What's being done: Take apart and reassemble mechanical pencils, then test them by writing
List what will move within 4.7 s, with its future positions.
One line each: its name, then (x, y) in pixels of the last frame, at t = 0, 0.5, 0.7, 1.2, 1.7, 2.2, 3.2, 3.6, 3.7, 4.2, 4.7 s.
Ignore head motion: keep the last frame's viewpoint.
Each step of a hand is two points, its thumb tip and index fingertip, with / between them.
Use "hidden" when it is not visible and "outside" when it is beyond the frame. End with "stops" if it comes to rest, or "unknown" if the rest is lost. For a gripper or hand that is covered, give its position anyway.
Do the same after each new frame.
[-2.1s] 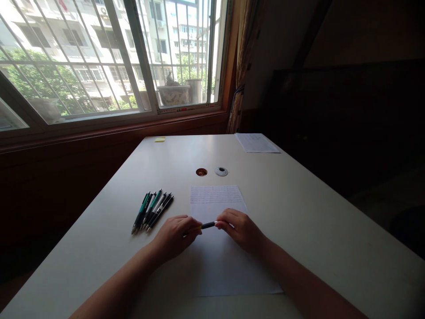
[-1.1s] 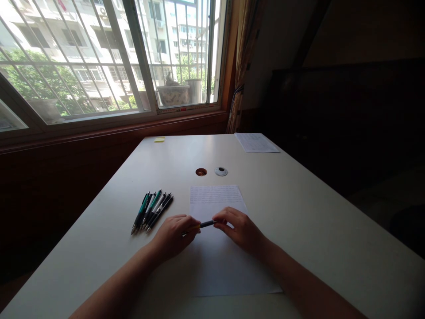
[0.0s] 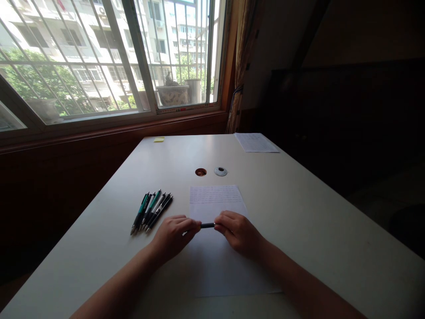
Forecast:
yellow and black mechanical pencil: (199, 226) (199, 227) (204, 221) (212, 225) (235, 205) (242, 197) (242, 196) (245, 205) (239, 205) (224, 199) (219, 199)
white paper sheet with handwritten lines: (223, 239) (223, 239) (223, 239) (223, 239) (224, 239) (228, 241) (228, 242) (232, 244) (233, 244) (245, 245) (240, 236)
left hand: (198, 229)/(201, 228) (200, 231)/(203, 229) (196, 226)/(198, 221) (195, 226)/(198, 217) (192, 227)/(191, 202) (195, 238)/(192, 202) (192, 229)/(192, 204) (196, 228)/(194, 203) (198, 229)/(196, 203) (208, 231)/(204, 198) (205, 227)/(205, 211)
right hand: (218, 227)/(217, 231) (215, 229)/(210, 226) (220, 221)/(216, 220) (218, 229)/(212, 224) (233, 206)/(246, 180) (241, 198)/(254, 178) (242, 196)/(258, 177) (233, 200)/(229, 201) (229, 198)/(221, 203) (210, 201)/(212, 205) (208, 199)/(213, 208)

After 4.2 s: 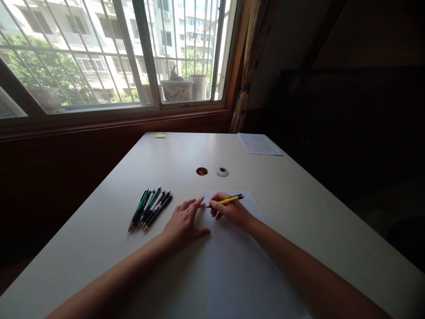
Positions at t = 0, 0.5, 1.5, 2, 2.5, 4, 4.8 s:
white paper sheet with handwritten lines: (244, 249) (239, 239) stops
left hand: (207, 232)/(204, 199) (203, 228)/(205, 212) stops

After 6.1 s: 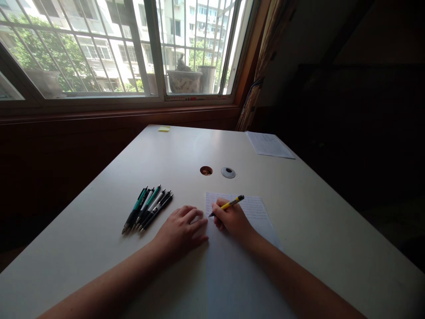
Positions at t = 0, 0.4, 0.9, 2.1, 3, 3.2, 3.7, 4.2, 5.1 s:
yellow and black mechanical pencil: (226, 206) (227, 206) (228, 207) (229, 207) (229, 207) (228, 206) (228, 207) (239, 202) (281, 204)
right hand: (214, 205)/(218, 216) (214, 205)/(219, 217) (215, 205)/(220, 217) (216, 205)/(221, 217) (216, 205)/(220, 217) (215, 205)/(220, 217) (215, 204)/(221, 217) (224, 197)/(225, 208) (278, 207)/(281, 209)

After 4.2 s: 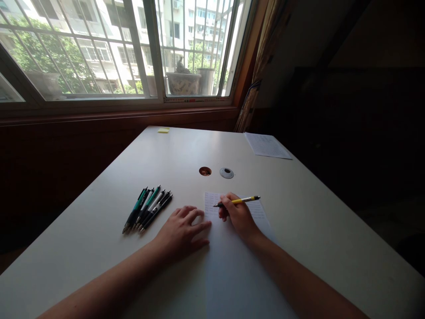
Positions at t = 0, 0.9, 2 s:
yellow and black mechanical pencil: (237, 201) (278, 203) (272, 205)
left hand: (207, 241)/(212, 224) (202, 243)/(211, 223) (196, 240)/(208, 226)
right hand: (222, 196)/(223, 207) (275, 206)/(278, 209) (272, 209)/(274, 210)

